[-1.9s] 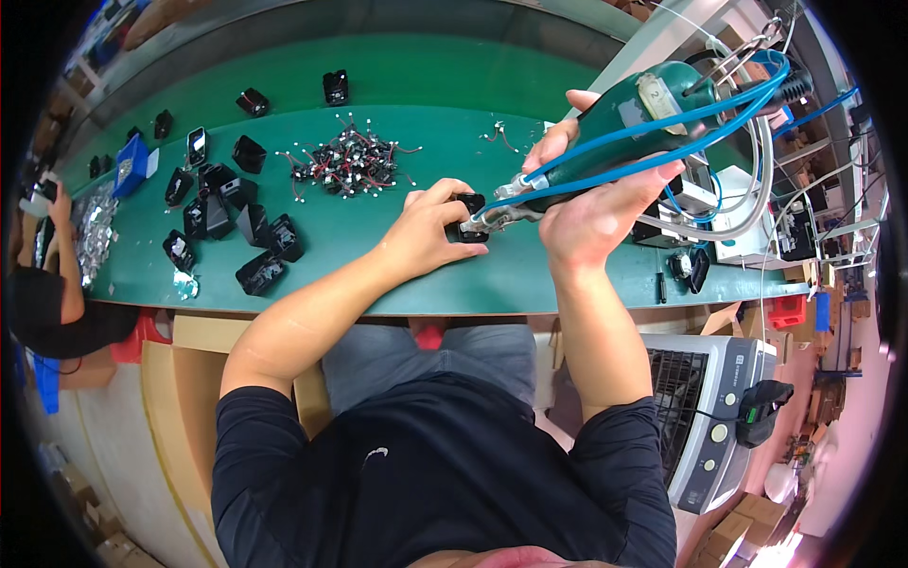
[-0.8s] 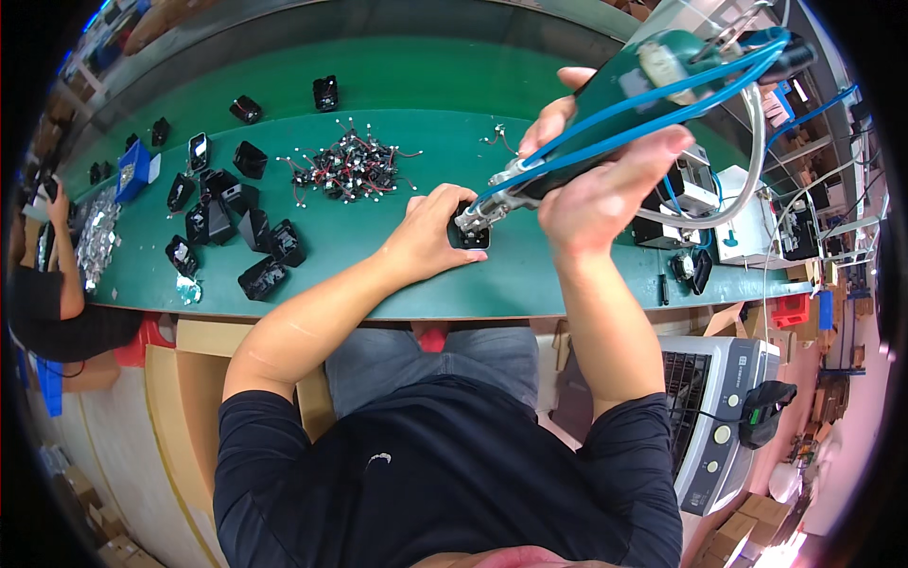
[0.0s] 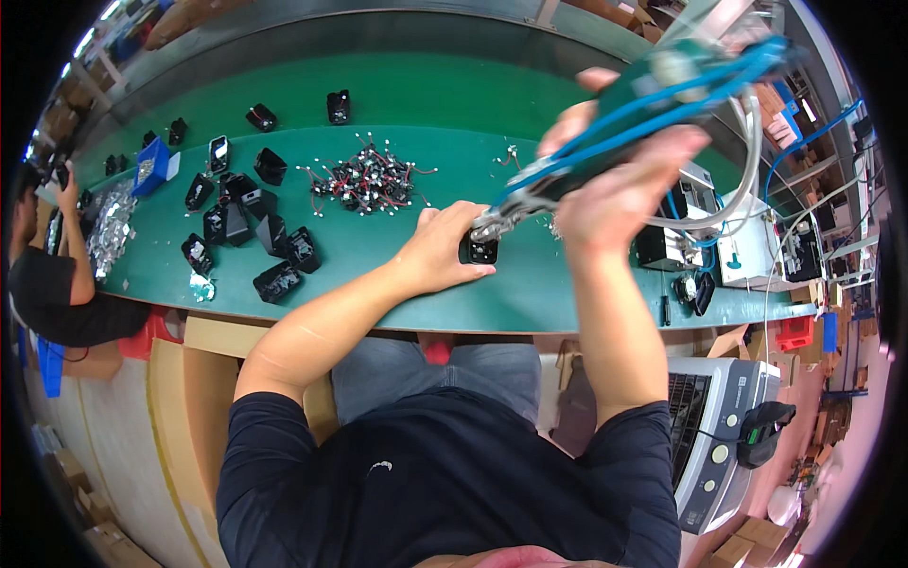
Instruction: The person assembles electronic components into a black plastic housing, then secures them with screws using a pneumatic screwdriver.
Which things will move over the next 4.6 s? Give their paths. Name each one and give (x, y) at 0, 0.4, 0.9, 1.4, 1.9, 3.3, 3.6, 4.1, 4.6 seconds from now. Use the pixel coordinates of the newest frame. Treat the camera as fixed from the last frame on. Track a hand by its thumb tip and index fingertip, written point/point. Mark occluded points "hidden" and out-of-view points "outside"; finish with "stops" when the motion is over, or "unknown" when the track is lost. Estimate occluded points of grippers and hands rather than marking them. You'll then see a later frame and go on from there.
green pneumatic screwdriver: (631, 121) (678, 130) (661, 84) stops
black plastic housing: (480, 241) (404, 103) (349, 112) stops
black plastic housing: (270, 166) (270, 166) (265, 174) (257, 138) (436, 190) (488, 246) stops
small wired electronic component: hidden hidden hidden (404, 195) (497, 256) (499, 263) (496, 264) (491, 265) (480, 258)
left hand: (485, 272)/(488, 208) (408, 129)/(409, 87) (294, 155)/(282, 124) (299, 128)/(292, 104) (453, 165)/(465, 153) (495, 281)/(504, 222) (494, 281)/(503, 224) (489, 279)/(506, 225) (489, 275)/(501, 224)
right hand: (709, 152)/(594, 80) (676, 123)/(683, 107) (559, 199)/(600, 163) (411, 202)/(399, 185) (484, 261)/(491, 247) (500, 272)/(501, 265) (500, 269)/(502, 264) (494, 266)/(494, 260) (490, 265)/(493, 257)

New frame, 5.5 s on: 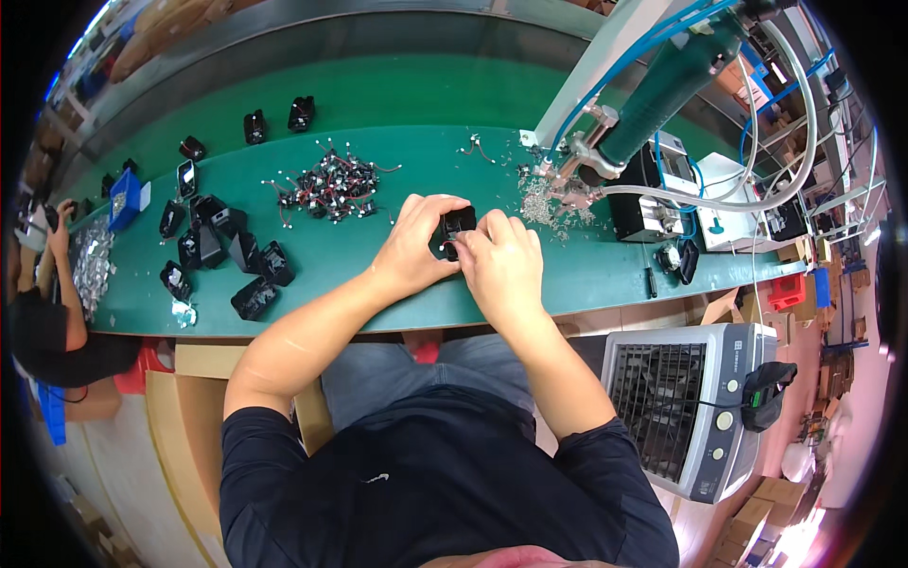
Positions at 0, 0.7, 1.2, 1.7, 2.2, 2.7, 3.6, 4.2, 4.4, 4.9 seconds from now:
green pneumatic screwdriver: (664, 88) (664, 88) (605, 65) (596, 137) (592, 138) (618, 113) (567, 128) (626, 110) (628, 101) (626, 43)
black plastic housing: (453, 233) (454, 232) (458, 239) (457, 239) (456, 237) (457, 241) (456, 241) (354, 100) (344, 108) (307, 112)
left hand: (458, 256)/(463, 204) (461, 260)/(456, 201) (466, 273)/(462, 236) (470, 273)/(459, 244) (470, 272)/(457, 247) (467, 277)/(460, 216) (468, 275)/(463, 208) (359, 119)/(347, 90) (350, 111)/(333, 79) (290, 272)/(273, 223)
right hand: (460, 247)/(468, 246) (485, 212)/(489, 186) (671, 34)/(597, 27) (663, 184)/(537, 105) (644, 181)/(531, 117) (717, 145)/(568, 62) (613, 171)/(502, 120) (602, 109)/(621, 92) (588, 126)/(644, 104) (376, 223)/(380, 191)

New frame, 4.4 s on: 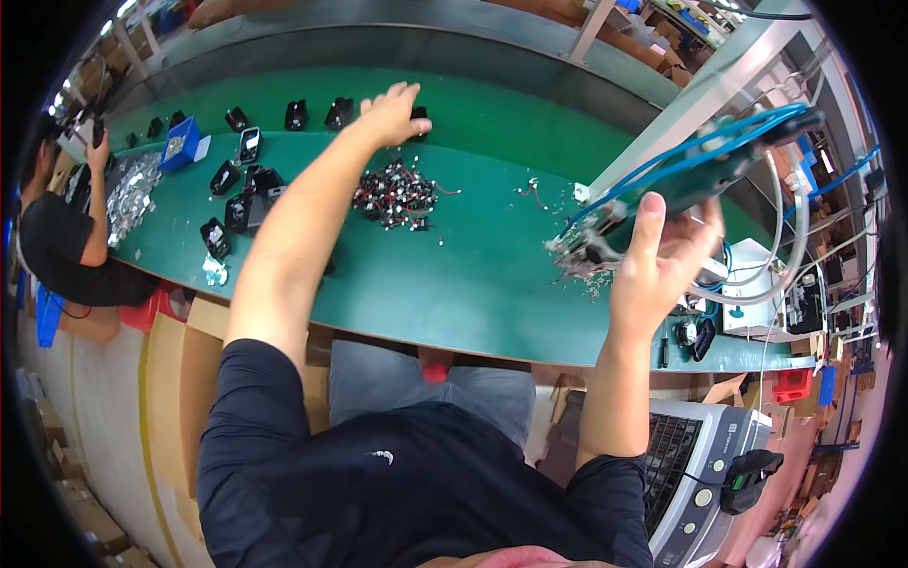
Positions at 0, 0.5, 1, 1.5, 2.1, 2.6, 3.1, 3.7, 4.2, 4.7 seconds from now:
green pneumatic screwdriver: (684, 180) (693, 126) stops
black plastic housing: (418, 122) (388, 123) stops
black plastic housing: (316, 251) (308, 251) (342, 251) (465, 263) (470, 277) (480, 280) (481, 291) (482, 263) (472, 260) (486, 263)
small wired electronic component: hidden (428, 223) (484, 275) (496, 325) (493, 282) (503, 288) (503, 299) (549, 340) (704, 536) (578, 377)
left hand: (421, 126)/(411, 90) (332, 264)/(327, 213) (375, 271)/(374, 228) (495, 252)/(497, 258) (494, 296)/(503, 288) (496, 301)/(500, 284) (494, 316)/(501, 295) (486, 286)/(510, 240) (450, 298)/(501, 223) (481, 299)/(503, 242)
right hand: (645, 198)/(698, 187) (424, 239)/(434, 210) (469, 284)/(477, 265) (481, 325)/(492, 294) (494, 298)/(498, 282) (504, 309)/(515, 288) (509, 311)/(514, 300) (561, 351)/(561, 340) (701, 545)/(699, 519) (745, 531)/(734, 513)

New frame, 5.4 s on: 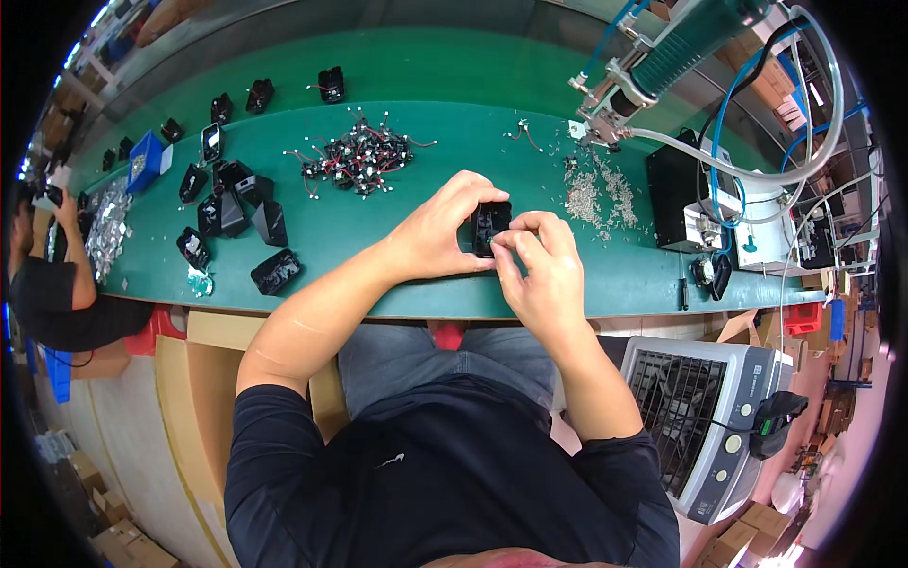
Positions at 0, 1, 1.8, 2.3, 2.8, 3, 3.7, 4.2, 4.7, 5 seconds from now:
green pneumatic screwdriver: (684, 43) (684, 43) (673, 117) (647, 136) (648, 134) (648, 133) (654, 131) (640, 136) (672, 111) (625, 115)
small wired electronic component: (497, 241) (485, 237) (484, 228) hidden hidden hidden hidden hidden hidden hidden
left hand: (492, 261)/(508, 195) (484, 255)/(501, 200) (489, 250)/(478, 219) (488, 256)/(486, 223) (490, 256)/(476, 230) (490, 255)/(476, 229) (488, 255)/(474, 227) (487, 255)/(483, 224) (489, 259)/(489, 199) (490, 264)/(495, 188)
right hand: (502, 250)/(505, 243) (495, 247)/(492, 231) (765, 138)/(643, 60) (710, 200)/(581, 106) (713, 197)/(585, 103) (719, 197)/(591, 102) (723, 199)/(589, 103) (701, 197)/(571, 111) (757, 171)/(605, 59) (696, 166)/(567, 91)

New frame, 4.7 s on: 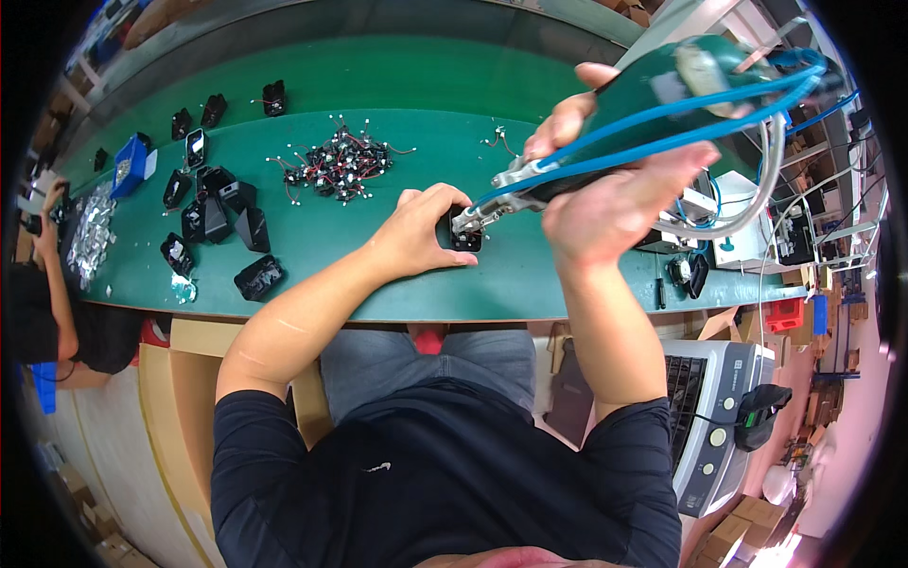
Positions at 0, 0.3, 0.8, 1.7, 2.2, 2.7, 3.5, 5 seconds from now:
green pneumatic screwdriver: (645, 116) (601, 121) (605, 120) (708, 84) (684, 119) (701, 55) stops
black plastic housing: (463, 229) (461, 231) (459, 230) (453, 180) (341, 88) (290, 72) stops
black plastic housing: (253, 230) (253, 230) (253, 230) (253, 230) (248, 234) (244, 238) (329, 291) (436, 259)
small wired electronic component: hidden hidden hidden hidden hidden (358, 176) (458, 243) (446, 269)
left hand: (469, 263)/(468, 205) (470, 268)/(474, 194) (473, 264)/(470, 209) (459, 211)/(459, 144) (343, 89)/(340, 65) (275, 244)/(254, 204) (357, 313)/(327, 251) (446, 297)/(436, 224)
right hand: (728, 170)/(583, 67) (669, 168)/(545, 98) (673, 171)/(543, 97) (782, 100)/(687, 25) (665, 153)/(698, 139) (367, 182)/(356, 173) (454, 252)/(454, 233) (454, 286)/(455, 275)

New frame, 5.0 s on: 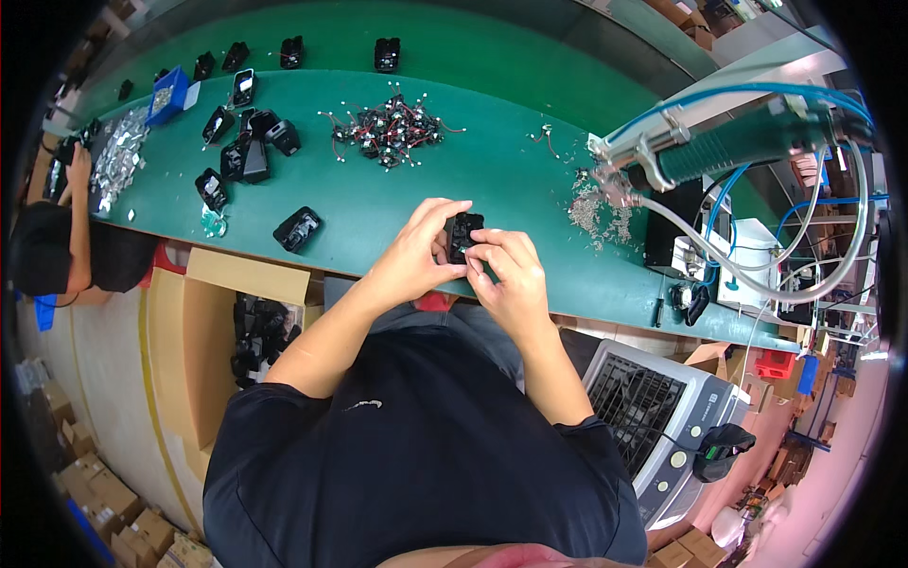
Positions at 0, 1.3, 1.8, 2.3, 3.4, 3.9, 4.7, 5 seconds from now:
green pneumatic screwdriver: (726, 146) (726, 146) (721, 171) (665, 187) (639, 190) (669, 173) (692, 164) (660, 165)
black plastic housing: (464, 239) (478, 230) (476, 218) stops
small wired electronic component: (470, 247) (478, 240) (474, 228) hidden hidden hidden hidden hidden
left hand: (464, 271)/(468, 203) (472, 255)/(483, 204) (479, 247)/(479, 196) (482, 251)/(472, 226) (483, 250)/(472, 225) (482, 255)/(479, 189) stops
right hand: (474, 263)/(477, 254) (482, 247)/(484, 237) (785, 176)/(751, 127) (729, 264)/(616, 135) (684, 248)/(583, 150) (736, 264)/(617, 121) (761, 252)/(643, 105) (724, 246)/(606, 118)

